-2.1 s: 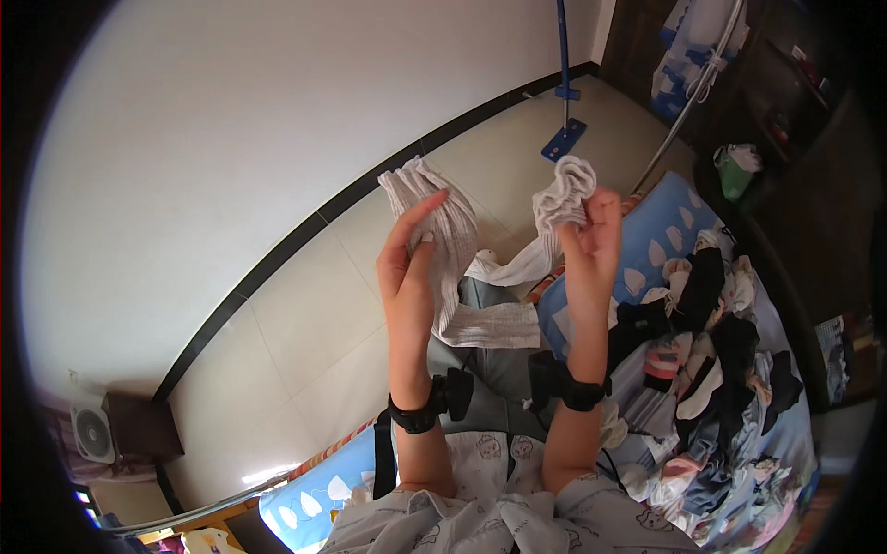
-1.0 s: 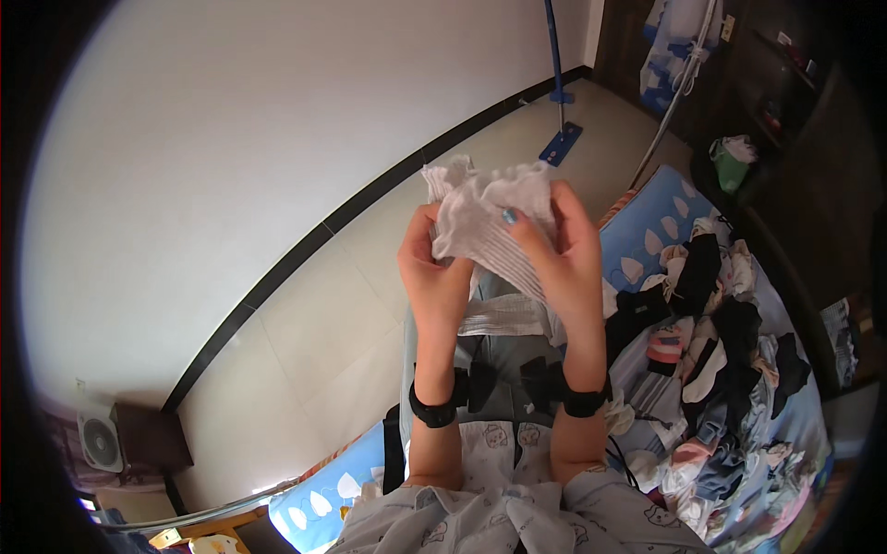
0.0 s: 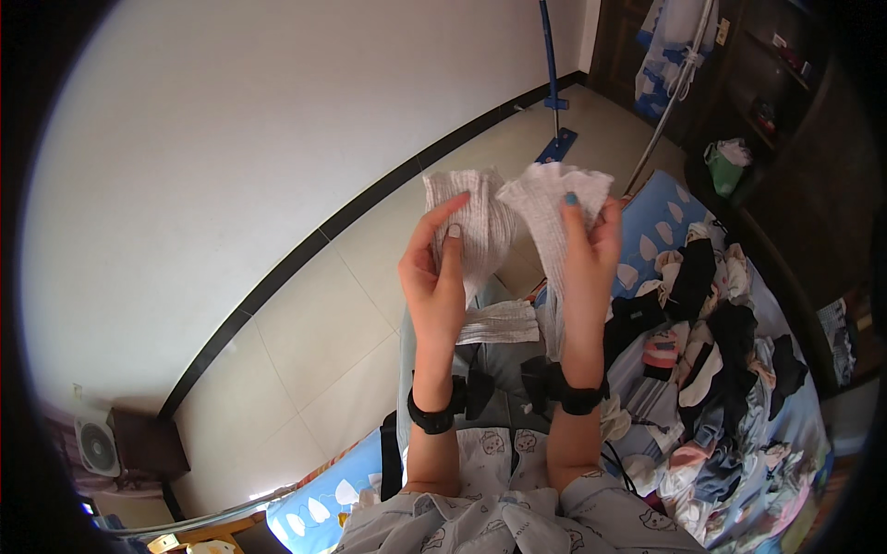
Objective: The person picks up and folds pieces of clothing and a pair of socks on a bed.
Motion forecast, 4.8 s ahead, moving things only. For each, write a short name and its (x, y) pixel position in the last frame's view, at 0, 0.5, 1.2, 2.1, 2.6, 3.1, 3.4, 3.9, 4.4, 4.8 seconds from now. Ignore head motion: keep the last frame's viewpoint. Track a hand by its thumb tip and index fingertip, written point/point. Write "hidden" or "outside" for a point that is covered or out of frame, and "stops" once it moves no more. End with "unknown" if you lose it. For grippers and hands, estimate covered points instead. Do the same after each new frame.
white ribbed sock: (478, 233) (495, 275) (488, 319) (487, 324) (483, 324) (491, 325) (538, 242) (568, 249) (572, 257) (593, 291)
white ribbed sock: (550, 229) (524, 236) (506, 252) (504, 267) (499, 260) (508, 245) (545, 220) (583, 222) (579, 240) (600, 277)
left hand: (457, 236)/(465, 206) (476, 223)/(489, 200) (478, 230)/(475, 197) (483, 227)/(475, 197) (475, 227)/(456, 202) (519, 263)/(507, 219) (501, 266)/(498, 237) (487, 273)/(484, 256) (446, 262)/(446, 258) (493, 311)/(485, 287)
right hand: (571, 203)/(575, 190) (546, 204)/(551, 190) (525, 216)/(535, 200) (509, 229)/(510, 208) (519, 218)/(514, 200) (527, 223)/(531, 205) (592, 202)/(595, 190) (649, 204)/(656, 194) (705, 227)/(714, 221) (710, 237)/(715, 227)

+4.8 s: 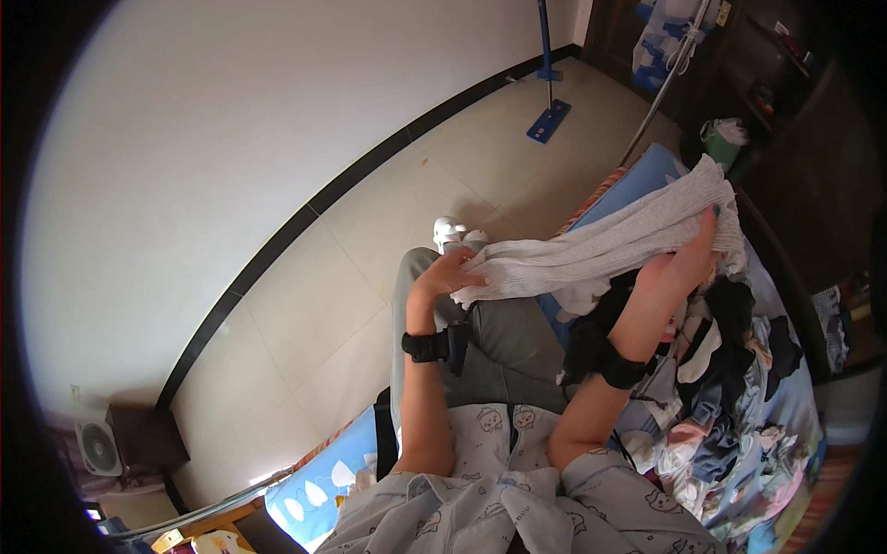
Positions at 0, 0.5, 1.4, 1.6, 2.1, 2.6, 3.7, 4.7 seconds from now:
white ribbed sock: (589, 260) (572, 252) (493, 213) (476, 224) (474, 234) (447, 197) (530, 185) (491, 214)
white ribbed sock: (596, 247) (579, 238) (493, 203) (476, 213) (474, 231) (447, 190) (534, 175) (491, 211)
left hand: (485, 283)/(475, 258) (464, 232)/(458, 235) (457, 194)/(466, 190) (439, 194)/(456, 189) (438, 197)/(447, 192) (415, 192)/(413, 175) (464, 197)/(472, 188) (472, 191)/(459, 174)
right hand: (712, 208)/(716, 198) (689, 193)/(690, 183) (513, 186)/(531, 165) (497, 207)/(506, 179) (475, 243)/(458, 210) (531, 174)/(492, 214) (559, 166)/(566, 155) (525, 217)/(501, 181)

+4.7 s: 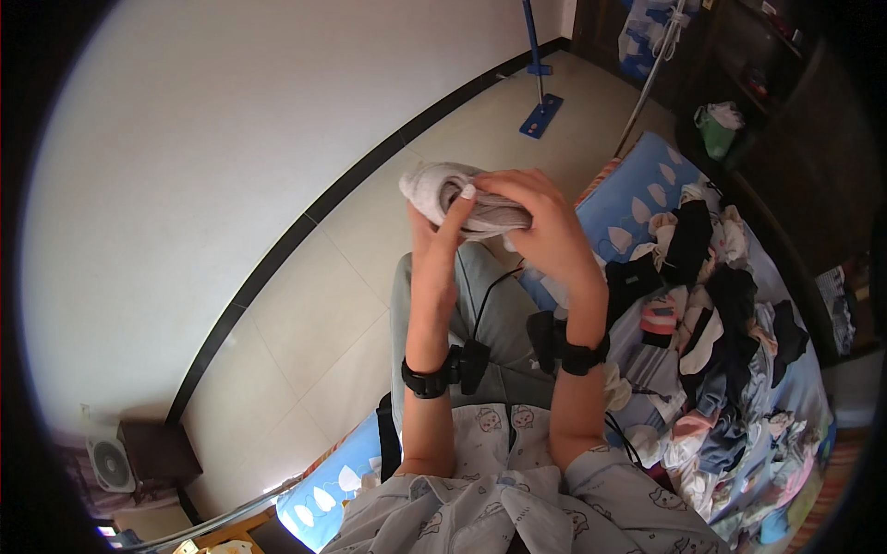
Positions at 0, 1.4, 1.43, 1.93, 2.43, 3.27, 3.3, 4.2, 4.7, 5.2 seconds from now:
white ribbed sock: (478, 215) (463, 210) (459, 206) (444, 197) (441, 200) (467, 197) (471, 196) (484, 183) (450, 215) (444, 224)
white ribbed sock: (478, 212) (459, 199) (453, 197) (441, 190) (437, 190) (467, 191) (471, 191) (484, 183) (450, 215) (444, 224)
left hand: (458, 193)/(446, 177) (433, 225)/(433, 173) (430, 224)/(429, 172) (418, 218)/(417, 170) (410, 209)/(407, 165) (403, 222)/(400, 187) (405, 225)/(401, 191) (453, 185)/(499, 200) (433, 188)/(456, 185) (425, 201)/(439, 194)
right hand: (513, 217)/(486, 182) (485, 221)/(482, 184) (485, 220)/(480, 187) (490, 212)/(486, 191) (479, 228)/(476, 196) (544, 198)/(549, 171) (547, 194)/(554, 167) (493, 195)/(487, 155) (460, 220)/(444, 183) (471, 236)/(445, 202)

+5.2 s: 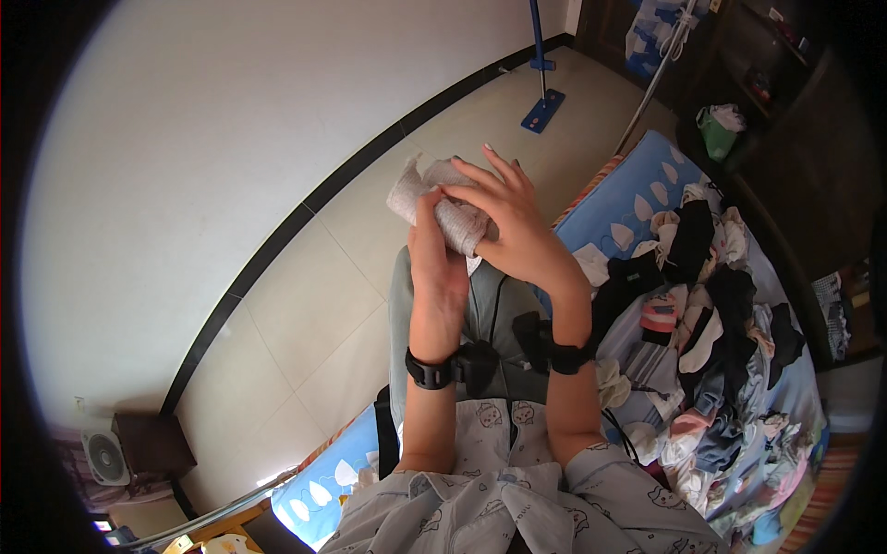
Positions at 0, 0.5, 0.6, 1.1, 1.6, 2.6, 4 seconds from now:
white ribbed sock: (450, 215) (426, 219) (429, 216) (440, 212) (428, 222) (484, 185) (478, 199)
white ribbed sock: (450, 215) (426, 219) (429, 216) (440, 212) (428, 222) (484, 185) (478, 199)
left hand: (432, 191)/(445, 184) (405, 200)/(421, 195) (409, 198)/(424, 194) (422, 192)/(435, 185) (408, 199)/(429, 193) (503, 207)/(464, 150) (507, 219)/(482, 160)
right hand: (478, 228)/(452, 192) (445, 234)/(432, 201) (447, 227)/(436, 197) (466, 221)/(453, 196) (450, 237)/(437, 212) (508, 189)/(500, 174) (515, 209)/(494, 183)

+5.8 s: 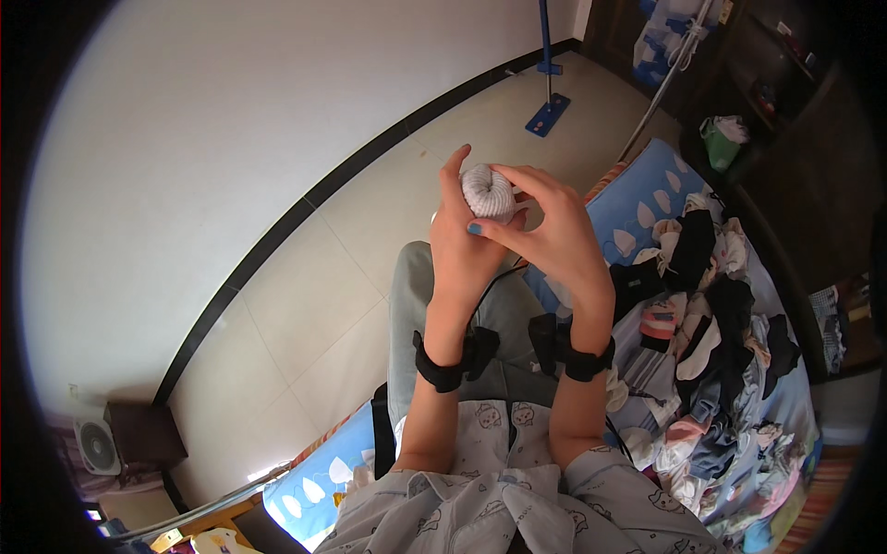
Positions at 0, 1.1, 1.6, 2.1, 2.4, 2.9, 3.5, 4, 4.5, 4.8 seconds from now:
white ribbed sock: (486, 193) (520, 191) (485, 208) (473, 224) (487, 219) (480, 223) (437, 219) (465, 209) (460, 227) (476, 226)
white ribbed sock: (486, 193) (520, 191) (485, 208) (473, 224) (487, 219) (480, 223) (437, 219) (465, 209) (460, 227) (476, 226)
left hand: (519, 208)/(474, 156) (461, 180)/(531, 226) (458, 190)/(500, 189) (446, 186)/(484, 192) (463, 185)/(488, 191) (462, 195)/(484, 196) (416, 202)/(432, 191) (438, 195)/(461, 187) (431, 188)/(461, 188) (456, 190)/(476, 195)
right hand: (480, 224)/(497, 169) (523, 186)/(527, 164) (491, 222)/(488, 187) (481, 238)/(473, 205) (491, 223)/(491, 200) (479, 224)/(483, 200) (453, 242)/(432, 194) (460, 228)/(461, 183) (461, 247)/(463, 206) (478, 241)/(483, 210)

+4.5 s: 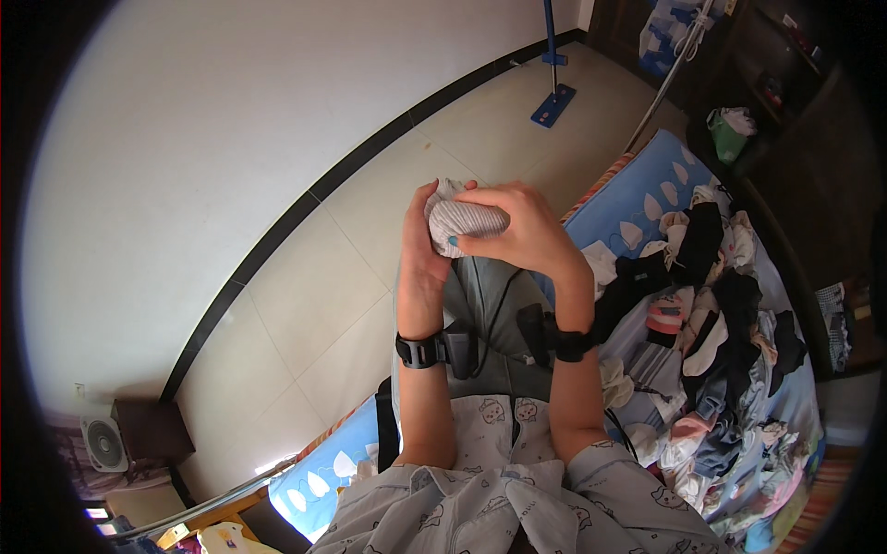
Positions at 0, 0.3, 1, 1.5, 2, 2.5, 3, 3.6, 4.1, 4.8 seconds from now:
white ribbed sock: (462, 220) (478, 219) (471, 216) (477, 214) (429, 211) (447, 190) (456, 201) (467, 219) (475, 224) (484, 225)
white ribbed sock: (462, 220) (478, 219) (471, 216) (477, 214) (429, 211) (447, 190) (456, 201) (467, 219) (475, 224) (484, 225)
left hand: (432, 181)/(463, 180) (457, 182)/(478, 187) (456, 184)/(475, 178) (457, 186)/(475, 185) (405, 193)/(427, 181) (418, 188)/(448, 168) (427, 182)/(457, 179) (439, 175)/(463, 183) (446, 177)/(475, 185) (488, 198)/(498, 192)
right hand: (463, 241)/(464, 198) (480, 234)/(485, 203) (487, 179)/(471, 178) (501, 175)/(491, 158) (447, 224)/(442, 178) (435, 211)/(450, 153) (454, 209)/(460, 162) (462, 236)/(468, 199) (472, 242)/(476, 209) (482, 244)/(501, 190)

